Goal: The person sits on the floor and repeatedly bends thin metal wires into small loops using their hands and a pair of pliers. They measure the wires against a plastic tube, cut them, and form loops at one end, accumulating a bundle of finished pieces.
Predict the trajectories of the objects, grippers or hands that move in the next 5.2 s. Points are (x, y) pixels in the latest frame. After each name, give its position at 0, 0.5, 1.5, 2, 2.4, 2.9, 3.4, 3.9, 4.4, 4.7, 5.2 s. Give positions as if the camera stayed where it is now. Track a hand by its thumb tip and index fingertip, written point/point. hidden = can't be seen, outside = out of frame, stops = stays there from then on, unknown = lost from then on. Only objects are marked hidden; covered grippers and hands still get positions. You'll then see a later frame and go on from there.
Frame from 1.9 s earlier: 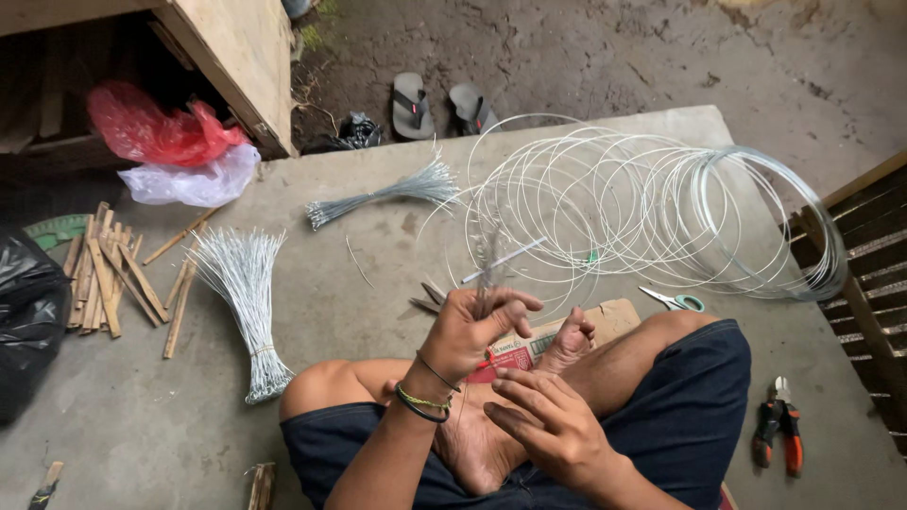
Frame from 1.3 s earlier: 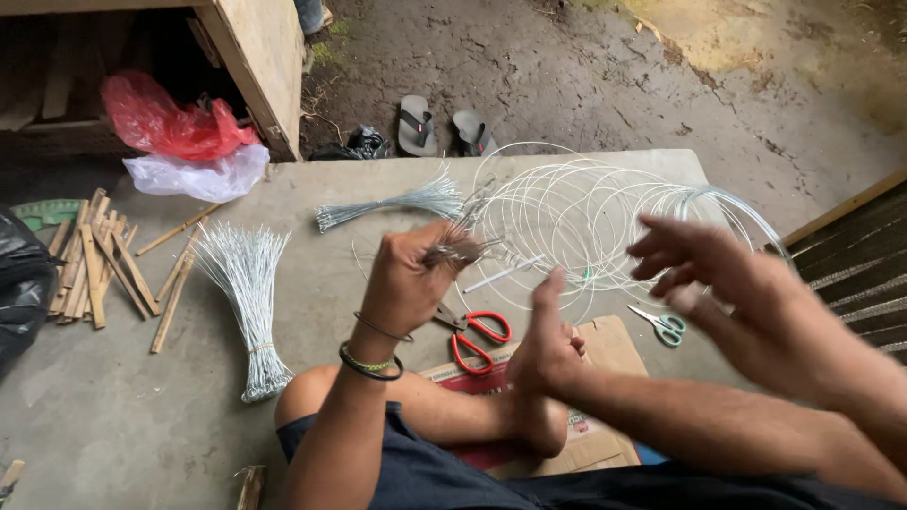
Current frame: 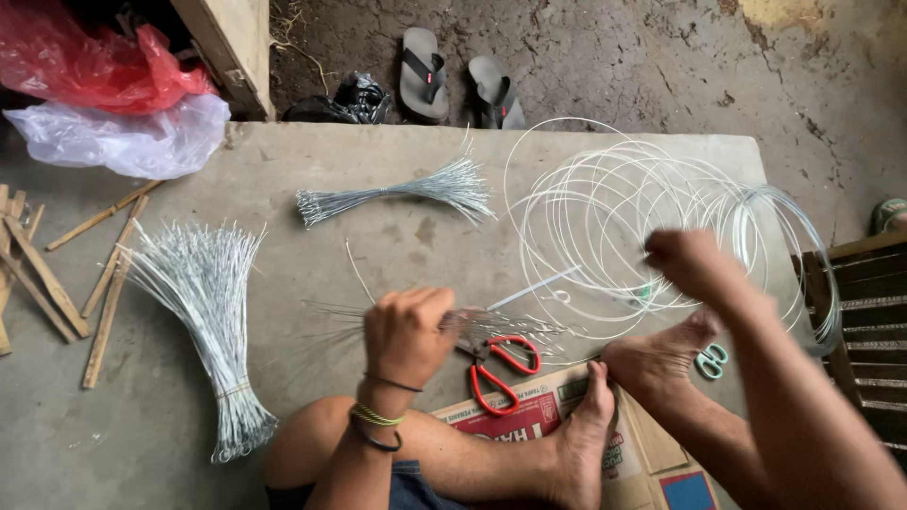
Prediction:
small bunch of looped wires: (453, 326) (481, 317) (485, 355) (494, 364) (502, 374) (522, 396) (523, 382) (536, 368) (527, 382) (527, 388) (554, 371)
left hand: (466, 312)/(437, 317) (479, 312)/(467, 309) (579, 366)/(561, 371) (592, 391)/(577, 387) (594, 416)/(583, 404) (496, 340)/(478, 363) (498, 314)/(523, 290) (477, 298)/(512, 284) (522, 316)/(560, 309) (531, 325)/(568, 313) (546, 358)/(550, 304)
right hand: (643, 274)/(639, 260) (600, 302)/(588, 277) (666, 426)/(635, 334) (691, 456)/(670, 351) (617, 416)/(601, 345) (509, 421)/(528, 354) (534, 408)/(529, 370) (544, 395)/(537, 360) (530, 408)/(526, 368) (530, 406)/(529, 371) (547, 382)/(536, 382)

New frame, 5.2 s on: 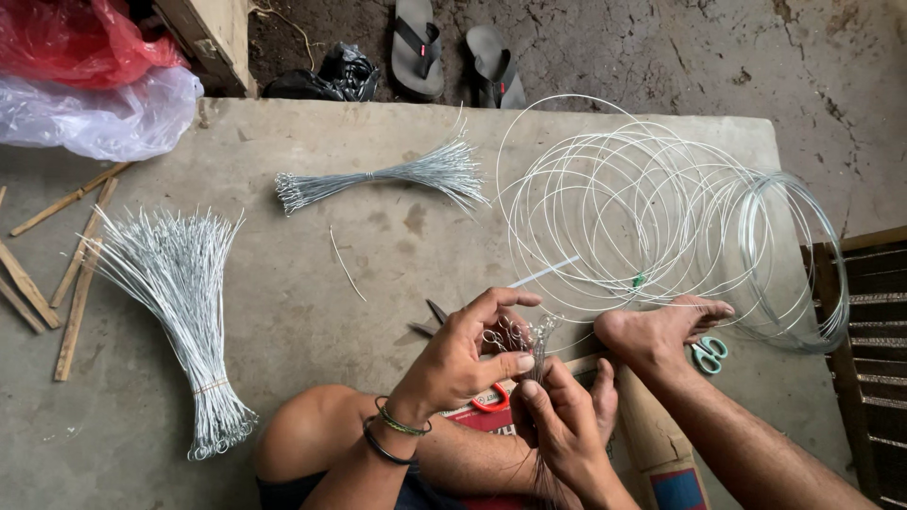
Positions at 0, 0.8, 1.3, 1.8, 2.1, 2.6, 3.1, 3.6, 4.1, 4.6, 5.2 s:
small bunch of looped wires: (536, 371) (533, 363) (524, 363) (521, 376) (529, 386) (533, 399) (548, 407) (539, 384) (448, 453) (482, 377) (483, 385)
left hand: (528, 361)/(536, 301) (521, 338)/(520, 312) (496, 309)/(526, 286) (508, 326)/(561, 338) (519, 338)/(563, 310) (515, 398)/(550, 338) (533, 466)/(539, 308) (575, 445)/(590, 333) (522, 457)/(482, 421) (597, 448)/(594, 416) (592, 462)/(590, 435)
right hand: (528, 380)/(517, 379) (530, 369)/(509, 372) (521, 377)/(511, 392) (527, 392)/(513, 381) (528, 397)/(523, 387) (526, 412)/(540, 383) (536, 414)/(549, 379) (607, 314)/(698, 304) (728, 339)/(721, 316) (730, 320)/(702, 324) (731, 326)/(719, 316)

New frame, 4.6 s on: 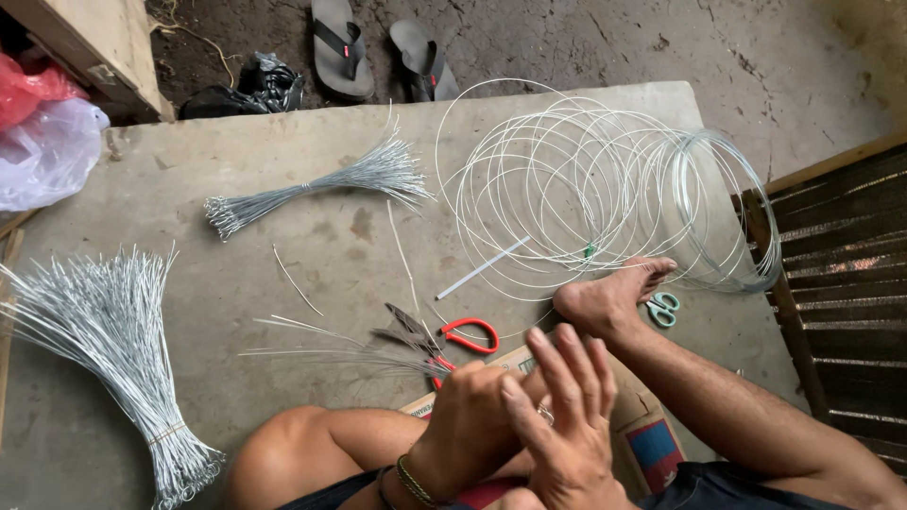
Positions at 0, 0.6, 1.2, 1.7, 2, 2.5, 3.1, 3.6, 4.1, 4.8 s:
small bunch of looped wires: (432, 368) (435, 377) (436, 375) (436, 374) (433, 376) (434, 382) (429, 376) (376, 421) (389, 364) (451, 315)
left hand: (551, 412)/(543, 383) (549, 428)/(544, 403) (547, 427)/(543, 405) (537, 426)/(532, 404) (542, 419)/(534, 399) (551, 441)/(536, 418) (549, 419)/(527, 409) (426, 414)/(412, 399) (307, 286)/(323, 287) (449, 295)/(459, 292)
right hand: (667, 269)/(647, 279) (672, 275)/(663, 268) (665, 273)/(661, 272) (667, 270)/(664, 271) (666, 272)/(663, 277) (679, 282)/(665, 270) (646, 312)/(651, 269) (669, 271)/(670, 271) (470, 390)/(464, 365) (479, 375)/(466, 371)

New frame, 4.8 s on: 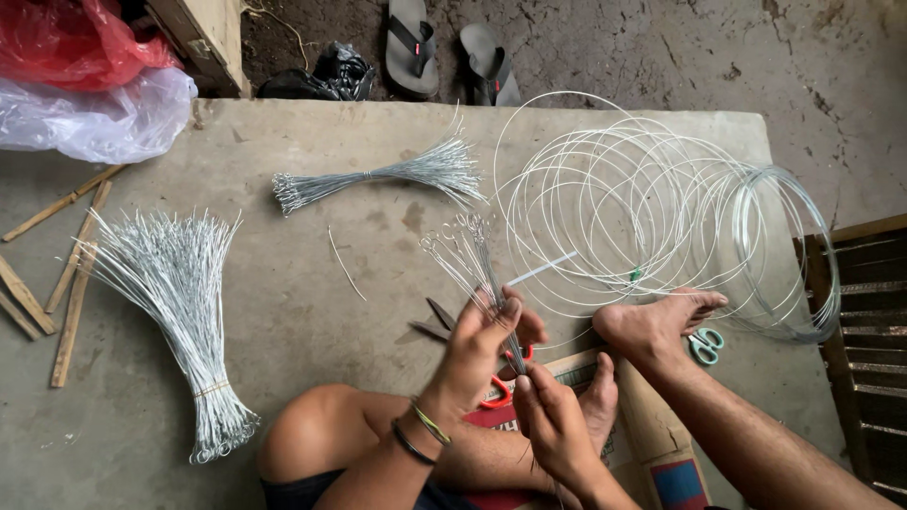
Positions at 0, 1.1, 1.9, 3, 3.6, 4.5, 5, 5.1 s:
small bunch of looped wires: (503, 319) (495, 358) (442, 340) (468, 342) (427, 397) (449, 348) (449, 336) (453, 338)
left hand: (512, 299)/(518, 297) (469, 294)/(480, 326) (548, 356)/(516, 359) (576, 383)/(552, 386) (484, 369)/(450, 395) (424, 262)/(407, 301) (418, 248)/(404, 281) (427, 251)/(416, 279)
right hand: (520, 383)/(506, 376) (518, 405)/(515, 382) (542, 470)/(533, 323) (583, 428)/(589, 315) (493, 413)/(508, 327) (479, 388)/(478, 366) (493, 391)/(500, 394) (493, 390)/(500, 396)

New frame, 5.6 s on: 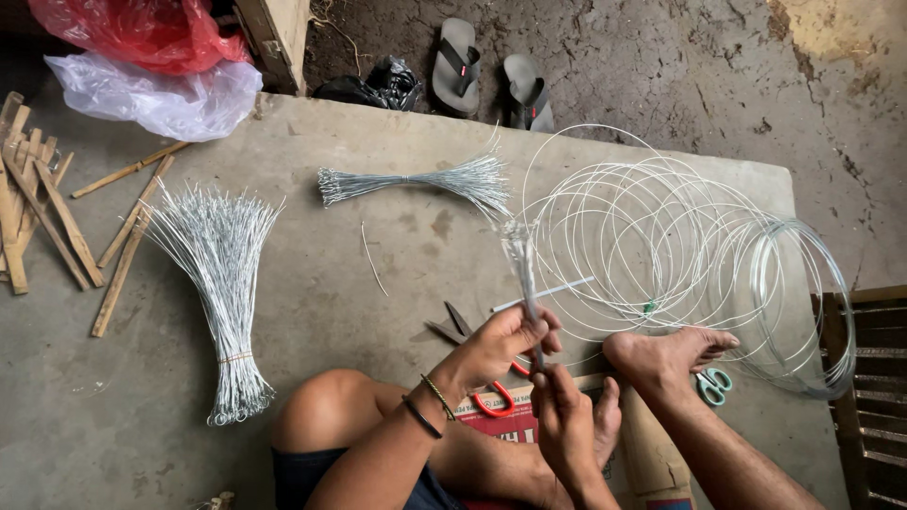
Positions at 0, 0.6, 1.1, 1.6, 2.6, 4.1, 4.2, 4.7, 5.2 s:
small bunch of looped wires: (533, 315) (529, 312) (493, 326) (470, 313) (520, 288) (399, 302) (402, 299) (404, 287) (417, 295)
left hand: (540, 320)/(551, 322) (536, 312)/(546, 327) (482, 276)/(491, 291) (458, 265)/(471, 279) (539, 317)/(538, 315) (339, 218)/(352, 248) (356, 212)/(364, 242) (397, 209)/(399, 235) (424, 268)/(421, 260)
right hand: (537, 378)/(531, 381) (539, 374)/(537, 372) (520, 391)/(515, 387) (501, 400)/(499, 400) (533, 374)/(530, 369) (445, 388)/(445, 382) (448, 384)/(449, 380) (438, 372)/(441, 367) (436, 381)/(437, 383)

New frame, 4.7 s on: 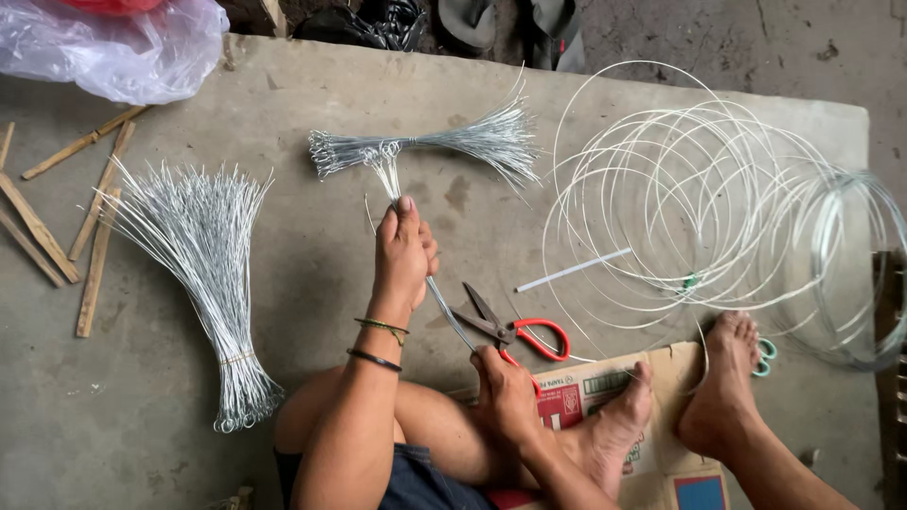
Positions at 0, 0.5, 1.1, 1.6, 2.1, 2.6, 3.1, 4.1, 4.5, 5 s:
small bunch of looped wires: (429, 283) (444, 283) (456, 293) stops
coil of metal wire: (726, 220) (726, 220) (726, 220) (731, 209) (762, 214) (749, 232) (775, 245) (752, 230) (809, 232) (808, 234)
left hand: (407, 201)/(414, 228) (448, 255)/(443, 245) (463, 253)/(408, 217) (491, 237)/(483, 219) (508, 264)/(504, 253) (579, 352)/(593, 325) (612, 411)/(619, 401) (609, 434)/(619, 429) (626, 365)/(629, 307) (557, 303)/(555, 279)
right hand: (478, 365)/(479, 360) (476, 372)/(478, 372) (505, 384)/(514, 353) (603, 195)/(599, 190) (740, 263)/(730, 256) (675, 395)/(671, 390) (676, 406)/(662, 402) (825, 291)/(805, 272) (691, 413)/(663, 374) (650, 411)/(626, 385)

